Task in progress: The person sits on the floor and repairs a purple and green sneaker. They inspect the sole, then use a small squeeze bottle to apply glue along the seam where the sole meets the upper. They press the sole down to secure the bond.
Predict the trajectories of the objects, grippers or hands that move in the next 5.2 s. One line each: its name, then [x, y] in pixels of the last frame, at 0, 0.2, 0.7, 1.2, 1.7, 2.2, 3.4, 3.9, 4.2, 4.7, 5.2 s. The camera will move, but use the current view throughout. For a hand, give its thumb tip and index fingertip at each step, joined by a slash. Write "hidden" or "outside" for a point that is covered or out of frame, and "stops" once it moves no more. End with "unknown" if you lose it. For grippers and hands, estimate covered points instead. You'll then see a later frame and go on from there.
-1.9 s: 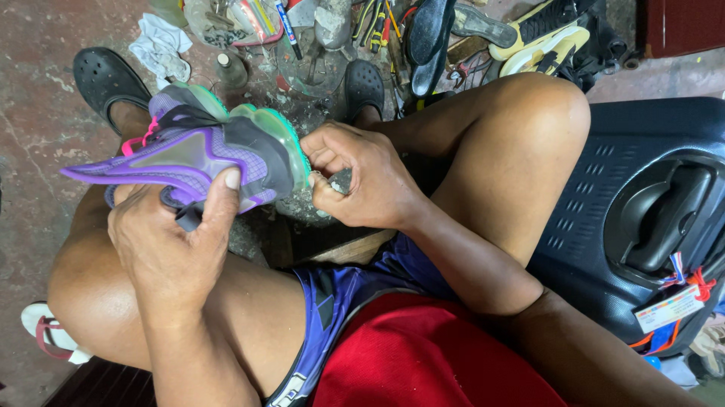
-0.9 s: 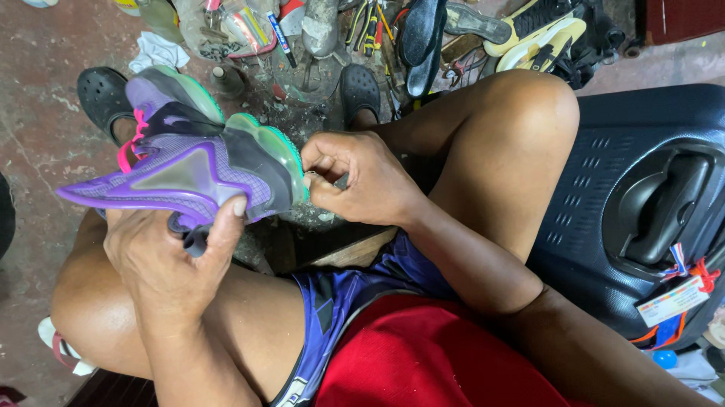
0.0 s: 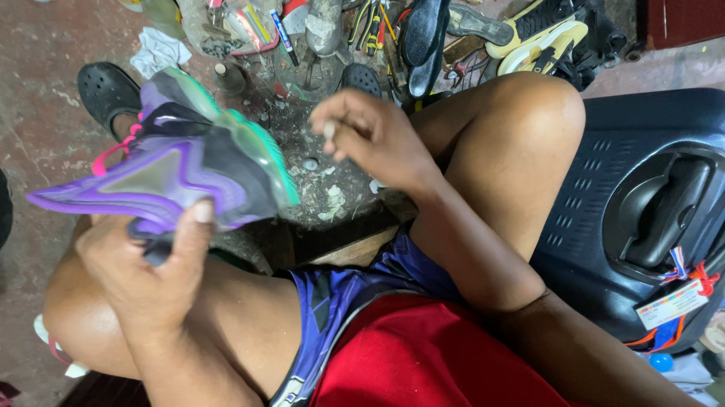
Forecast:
purple and green sneaker: [181, 161] [156, 174] [183, 182] [153, 157] [118, 274] [108, 310] [98, 335] stops
small dark-handled hand tool: [331, 129] [327, 131] [331, 154] hidden hidden hidden hidden hidden hidden hidden hidden
small translucent glue squeeze bottle: [309, 165] [309, 165] [309, 165] [312, 162] [250, 107] [219, 327] [223, 391] [225, 401] [224, 391] [225, 406] [226, 380]
left hand: [203, 206]/[181, 206] [180, 209]/[148, 197] [158, 193]/[164, 202] [216, 210]/[182, 204] [190, 352]/[143, 336] [129, 383]/[137, 377] [142, 389]/[100, 379] [145, 392]/[104, 380] [148, 393]/[102, 381] [148, 387]/[105, 375] [151, 390]/[109, 382]
right hand: [330, 136]/[322, 129] [327, 136]/[320, 118] [322, 181]/[316, 141] [306, 168]/[300, 149] [250, 113]/[246, 99] [278, 229]/[241, 166] [288, 290]/[249, 249] [285, 296]/[249, 253] [282, 289]/[249, 243] [284, 297]/[246, 259] [282, 278]/[255, 236]

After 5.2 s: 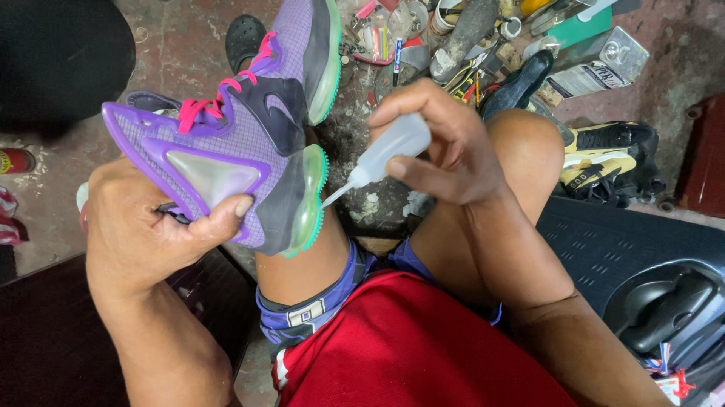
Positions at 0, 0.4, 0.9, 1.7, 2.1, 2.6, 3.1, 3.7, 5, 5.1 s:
purple and green sneaker: [244, 138] [241, 151] [240, 150] [224, 160] [223, 153] [229, 142] [226, 143] [241, 132] [281, 106] [281, 107]
small translucent glue squeeze bottle: [391, 148] [374, 175] [339, 190] [338, 194] [343, 184] [351, 180] [350, 181] [364, 174] [437, 177] [435, 178]
left hand: [245, 200]/[222, 176] [242, 215]/[220, 203] [252, 215]/[224, 207] [255, 224]/[226, 212] [250, 216]/[232, 203] [255, 202]/[240, 195] [255, 204]/[240, 197] [254, 180]/[242, 181] [303, 100]/[229, 138] [306, 102]/[229, 136]
right hand: [390, 164]/[387, 125] [360, 192]/[358, 161] [324, 212]/[324, 180] [318, 213]/[322, 187] [329, 200]/[325, 180] [332, 209]/[328, 175] [329, 207]/[324, 174] [342, 198]/[332, 156] [431, 193]/[451, 150] [430, 194]/[448, 154]

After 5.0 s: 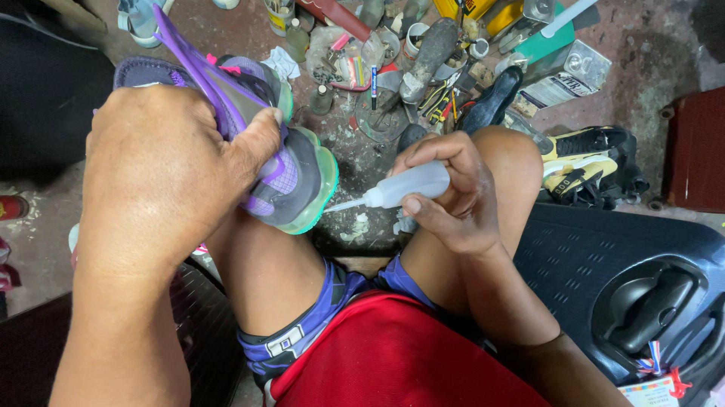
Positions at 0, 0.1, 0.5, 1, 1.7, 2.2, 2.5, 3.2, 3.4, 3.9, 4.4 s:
purple and green sneaker: [255, 130] [255, 131] [255, 133] [255, 132] [253, 134] [254, 134] [247, 130] [257, 129] [254, 131] [254, 137] [249, 155]
small translucent glue squeeze bottle: [407, 185] [405, 187] [402, 191] [399, 192] [405, 188] [400, 189] [421, 165] [360, 176] [359, 178] [351, 181] [348, 192]
left hand: [274, 123]/[208, 162] [277, 125]/[209, 160] [279, 126]/[211, 161] [282, 127]/[212, 159] [278, 125]/[209, 162] [277, 126]/[216, 164] [267, 122]/[230, 141] [261, 139]/[248, 138] [256, 149]/[249, 149] [256, 167]/[246, 169] [252, 209]/[244, 205]
right hand: [403, 201]/[418, 160] [402, 202]/[415, 164] [399, 206]/[411, 167] [394, 205]/[408, 167] [399, 204]/[416, 163] [397, 203]/[412, 167] [422, 182]/[431, 146] [342, 191]/[350, 164] [341, 194]/[346, 166] [332, 201]/[337, 180] [338, 208]/[331, 183]

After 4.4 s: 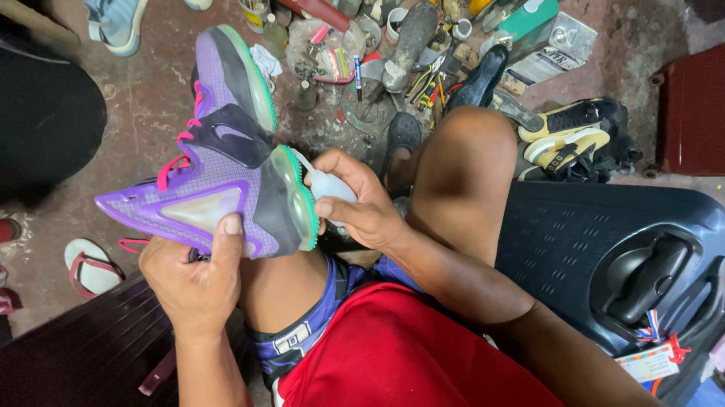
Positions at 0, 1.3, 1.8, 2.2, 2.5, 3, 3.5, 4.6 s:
purple and green sneaker: [224, 162] [220, 196] [226, 204] [226, 202] [226, 202] [231, 198] [227, 201] [230, 194]
small translucent glue squeeze bottle: [330, 189] [361, 218] [351, 215] [343, 217] [341, 216] [347, 210] [346, 210] [345, 200]
left hand: [233, 215]/[225, 212] [225, 250]/[193, 230] [227, 251]/[197, 224] [221, 251]/[194, 225] [221, 252]/[193, 226] [223, 248]/[199, 227] [217, 250]/[191, 223] [218, 252]/[194, 230]
right hand: [320, 207]/[313, 182] [370, 228]/[356, 208] [353, 222]/[350, 189] [342, 227]/[340, 191] [340, 228]/[340, 191] [344, 223]/[348, 184] [343, 221]/[347, 183] [335, 221]/[337, 188]

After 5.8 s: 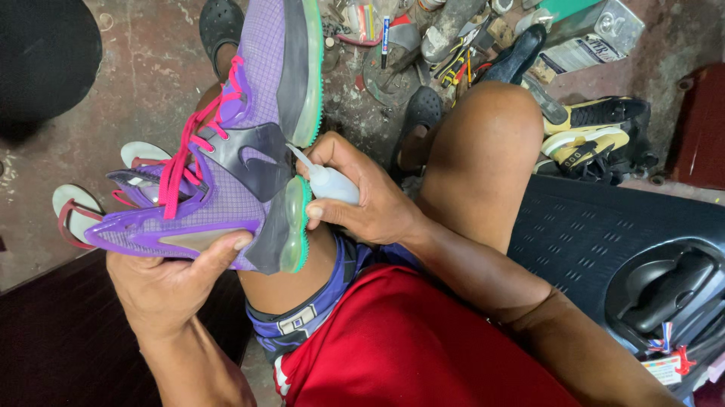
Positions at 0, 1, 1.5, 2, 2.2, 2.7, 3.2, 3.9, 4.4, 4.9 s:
small translucent glue squeeze bottle: [332, 184] [337, 181] [348, 183] stops
left hand: [244, 235]/[208, 210] [243, 248]/[214, 226] [245, 220]/[212, 198] [253, 222]/[222, 202] [254, 223]/[224, 201] [254, 222]/[224, 199] [253, 223]/[228, 203] [252, 225]/[226, 208] [246, 226]/[219, 210] [243, 230]/[213, 211]
right hand: [309, 210]/[308, 177] [310, 210]/[314, 186] [311, 214]/[315, 168] [311, 210]/[315, 172] [309, 209]/[315, 173] [309, 207]/[312, 170] [311, 206]/[312, 169] [310, 208]/[311, 170] [313, 215]/[314, 161] [320, 210]/[309, 173]

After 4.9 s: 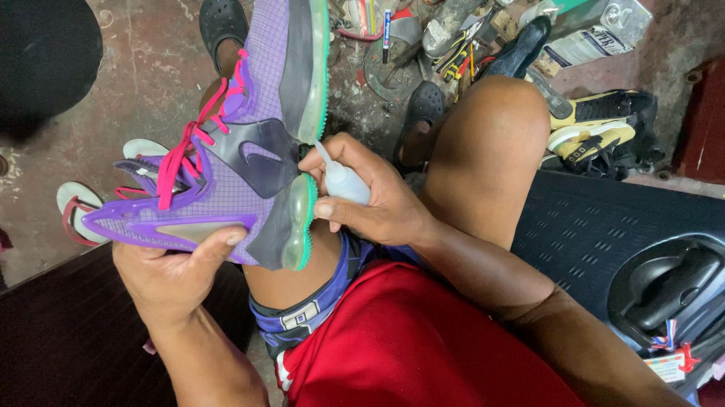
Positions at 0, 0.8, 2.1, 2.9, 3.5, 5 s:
purple and green sneaker: [241, 161] [241, 158] [224, 189] [239, 176] [240, 177] [257, 180]
small translucent glue squeeze bottle: [344, 183] [335, 179] [384, 215] [388, 204] [386, 207] [348, 183]
left hand: [241, 228]/[210, 208] [242, 237]/[209, 210] [290, 287]/[254, 295] [307, 265]/[276, 272] [311, 267]/[277, 273] [308, 279]/[269, 278]
right hand: [319, 208]/[308, 170] [306, 206]/[304, 166] [375, 225]/[382, 193] [378, 214]/[393, 183] [376, 215]/[389, 189] [336, 183]/[325, 162]

